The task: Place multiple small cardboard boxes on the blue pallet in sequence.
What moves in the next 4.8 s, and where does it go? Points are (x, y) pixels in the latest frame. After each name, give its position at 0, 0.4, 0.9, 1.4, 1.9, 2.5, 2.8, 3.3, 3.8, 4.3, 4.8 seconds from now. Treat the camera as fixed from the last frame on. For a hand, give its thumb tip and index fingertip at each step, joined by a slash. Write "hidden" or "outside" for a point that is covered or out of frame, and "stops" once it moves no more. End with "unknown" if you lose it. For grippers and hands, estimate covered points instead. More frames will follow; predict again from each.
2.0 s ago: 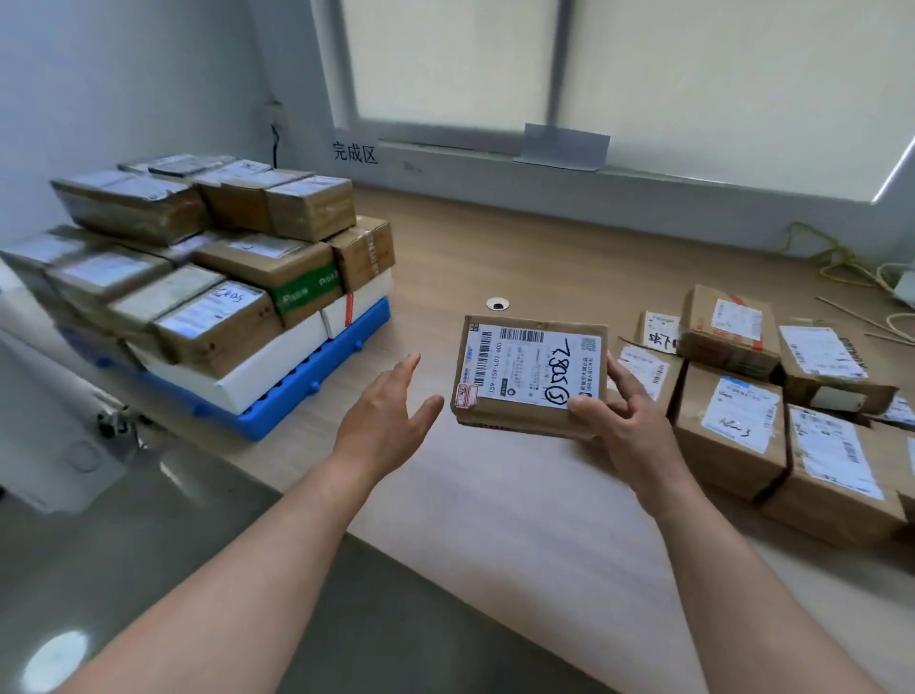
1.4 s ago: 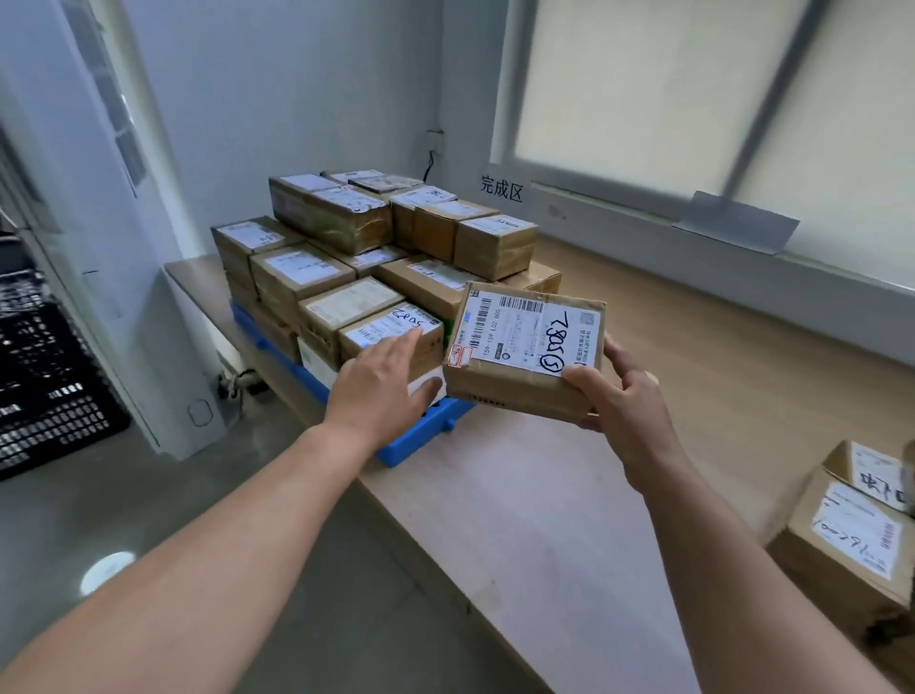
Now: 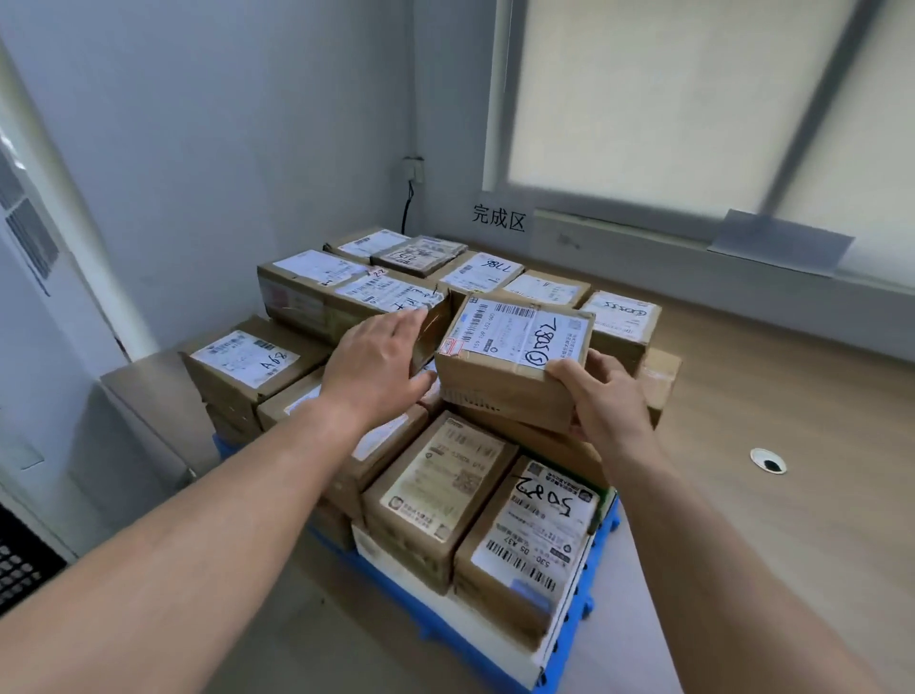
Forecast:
small cardboard box marked 7805: (515, 358) (490, 344) (478, 345) stops
left hand: (436, 364)/(421, 295) (423, 352)/(421, 282) (427, 337)/(429, 292) (451, 351)/(444, 295) (608, 506)/(586, 462) outside unknown
right hand: (546, 358)/(576, 345) (515, 339)/(538, 348) (491, 361)/(537, 337) (541, 393)/(571, 356) (691, 529)/(707, 481) outside unknown

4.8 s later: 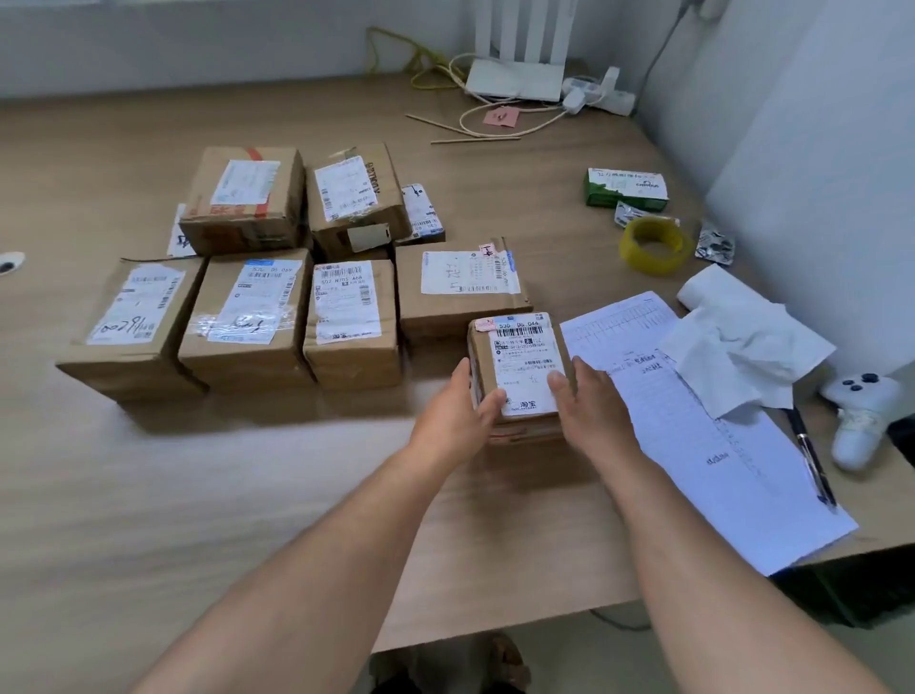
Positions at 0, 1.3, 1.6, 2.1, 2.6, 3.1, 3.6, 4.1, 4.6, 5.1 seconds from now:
small cardboard box with red-and-white tape: (520, 375) (263, 378) (32, 413) outside outside outside outside outside outside outside
left hand: (502, 389)/(472, 357) (166, 455)/(87, 395) outside outside outside outside outside outside outside outside
right hand: (552, 372)/(558, 380) (314, 435)/(312, 324) (98, 469)/(66, 354) outside outside outside outside outside outside outside

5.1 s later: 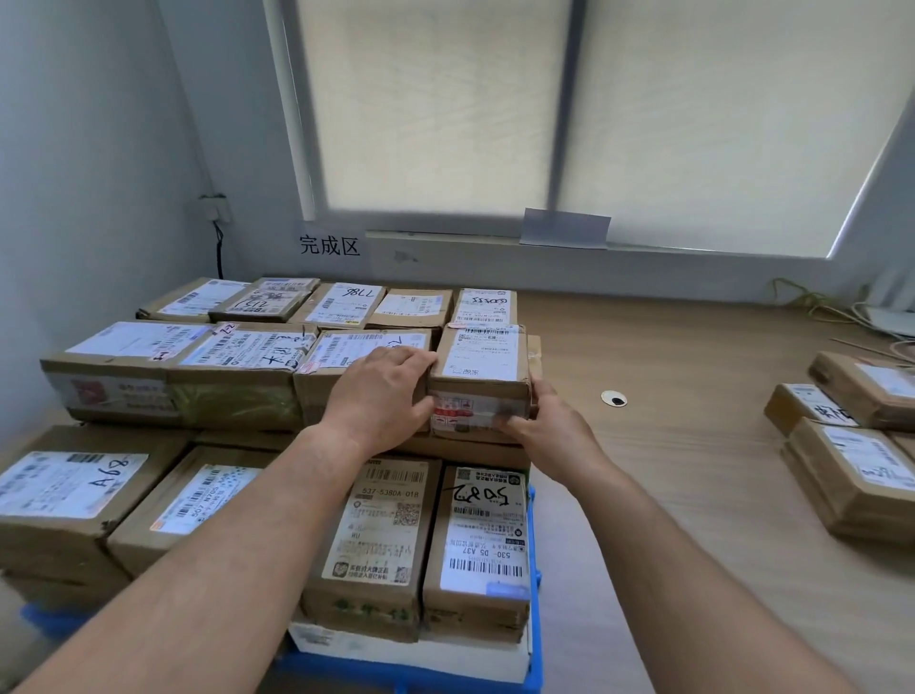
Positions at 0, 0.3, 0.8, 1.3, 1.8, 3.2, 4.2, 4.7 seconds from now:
cardboard box marked 100291: (854, 477) (854, 477) (854, 477) (854, 477) (854, 477) (862, 474) outside outside
left hand: (441, 389)/(436, 337) (459, 381)/(442, 324) (620, 456)/(583, 417) (851, 526)/(794, 475) outside/(914, 489) (860, 496)/(829, 454) outside/(860, 485) (850, 654)/(767, 545)
right hand: (497, 411)/(518, 366) (529, 421)/(549, 373) (674, 465)/(664, 418) outside/(903, 478) outside (907, 513)/(901, 480) outside outside

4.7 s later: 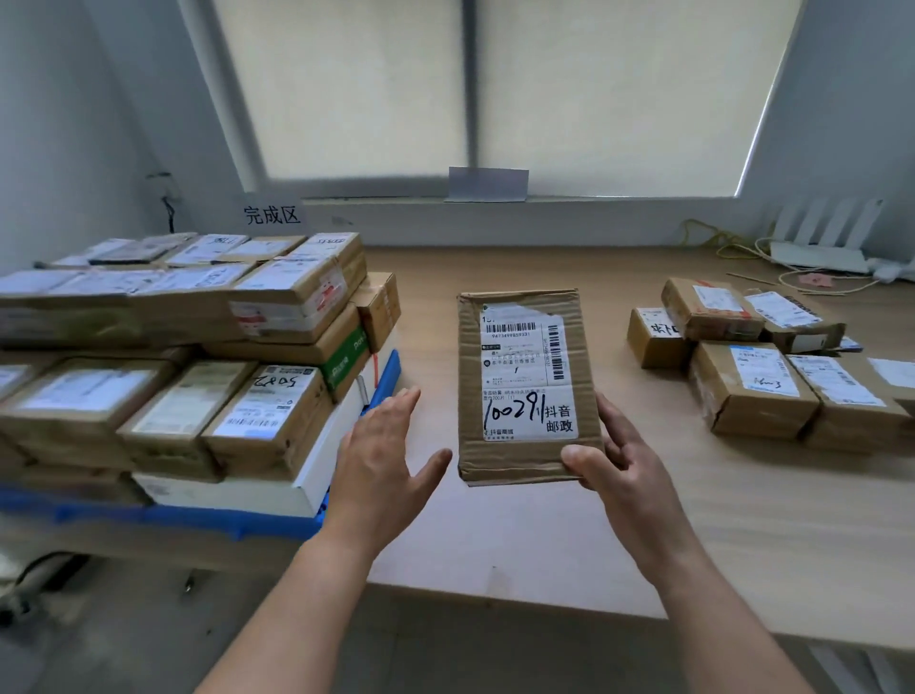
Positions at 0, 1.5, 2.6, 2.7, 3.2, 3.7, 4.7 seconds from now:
cardboard box marked 100291: (526, 385) outside outside outside outside outside outside
left hand: (449, 446)/(413, 381) outside outside outside outside outside outside
right hand: (563, 457)/(575, 376) outside/(2, 370) outside outside outside outside outside

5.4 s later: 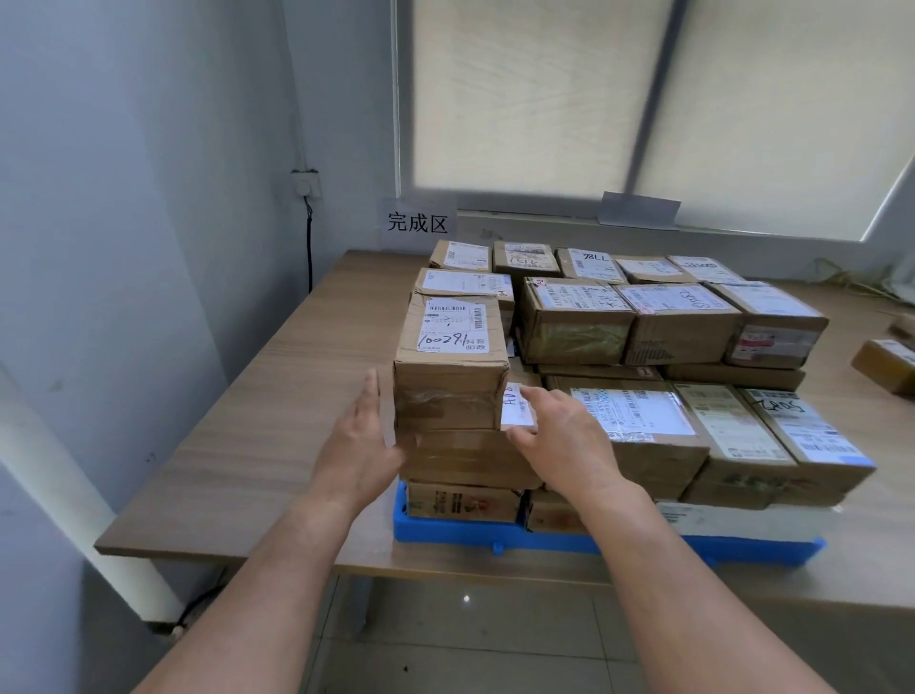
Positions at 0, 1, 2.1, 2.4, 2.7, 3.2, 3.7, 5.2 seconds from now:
left hand: (429, 430)/(371, 363) outside/(851, 506) outside outside outside outside outside outside
right hand: (512, 416)/(522, 373) outside outside outside outside outside outside outside

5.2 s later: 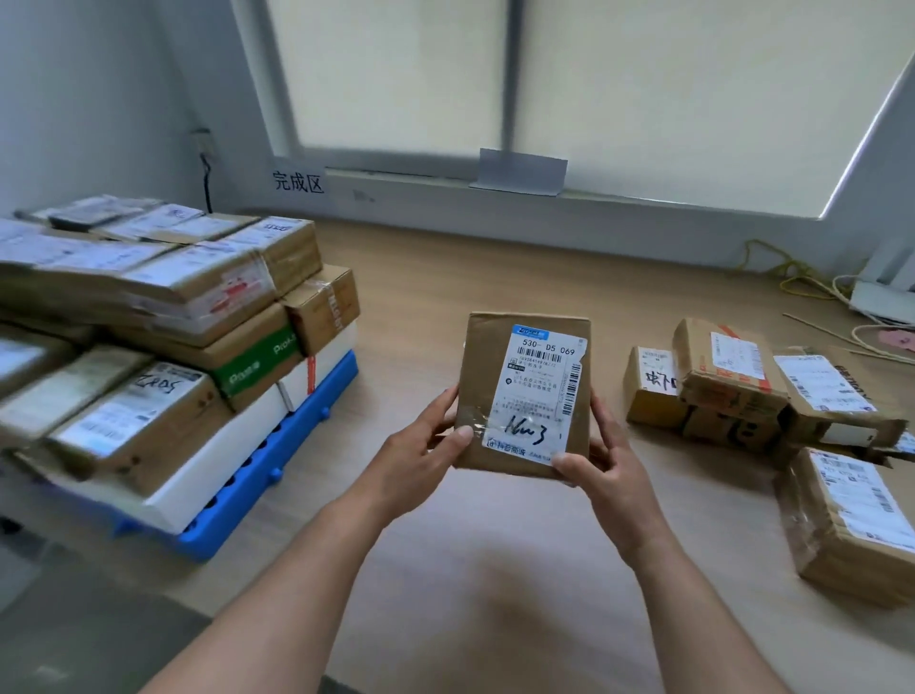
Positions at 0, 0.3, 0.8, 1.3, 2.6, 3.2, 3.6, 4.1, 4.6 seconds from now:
cardboard box with blue-topped label marked 16003: (523, 395) (404, 379) (123, 376) outside outside outside outside outside outside
left hand: (466, 424)/(461, 375) (308, 411)/(297, 360) outside outside outside outside outside outside outside
right hand: (551, 463)/(582, 383) (426, 443)/(467, 355) (137, 437)/(188, 344) outside outside outside outside outside outside

